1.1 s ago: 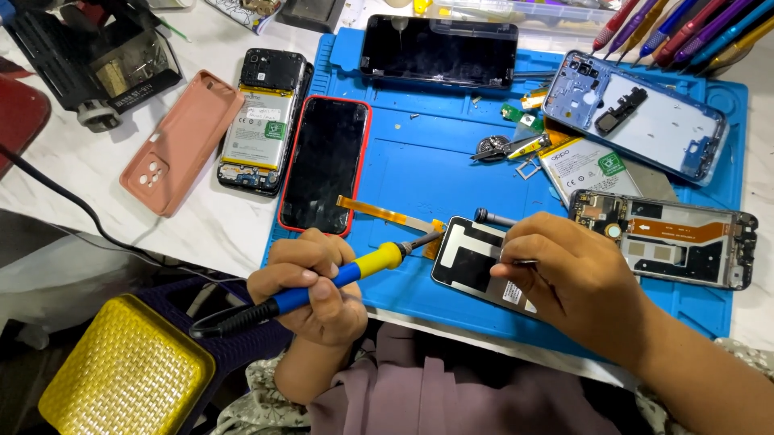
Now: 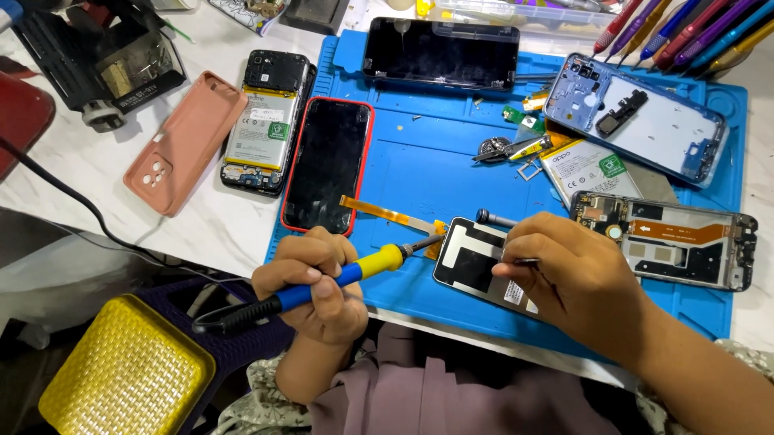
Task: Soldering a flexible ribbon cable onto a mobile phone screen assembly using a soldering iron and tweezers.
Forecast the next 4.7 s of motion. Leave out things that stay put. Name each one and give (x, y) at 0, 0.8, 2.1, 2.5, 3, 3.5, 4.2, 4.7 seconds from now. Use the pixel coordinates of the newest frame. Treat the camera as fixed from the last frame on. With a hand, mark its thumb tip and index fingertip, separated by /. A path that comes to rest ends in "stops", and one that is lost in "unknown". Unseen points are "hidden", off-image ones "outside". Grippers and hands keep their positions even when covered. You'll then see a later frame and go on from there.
blue and yellow soldering iron: (330, 280) (329, 285) (322, 287) (321, 284) (323, 273) (321, 254) stops
left hand: (324, 280)/(311, 278) (322, 286)/(307, 286) (312, 285)/(299, 283) (311, 279)/(299, 280) (304, 266)/(297, 266) (299, 238)/(291, 239) (303, 235)/(294, 241) (303, 233)/(293, 238)

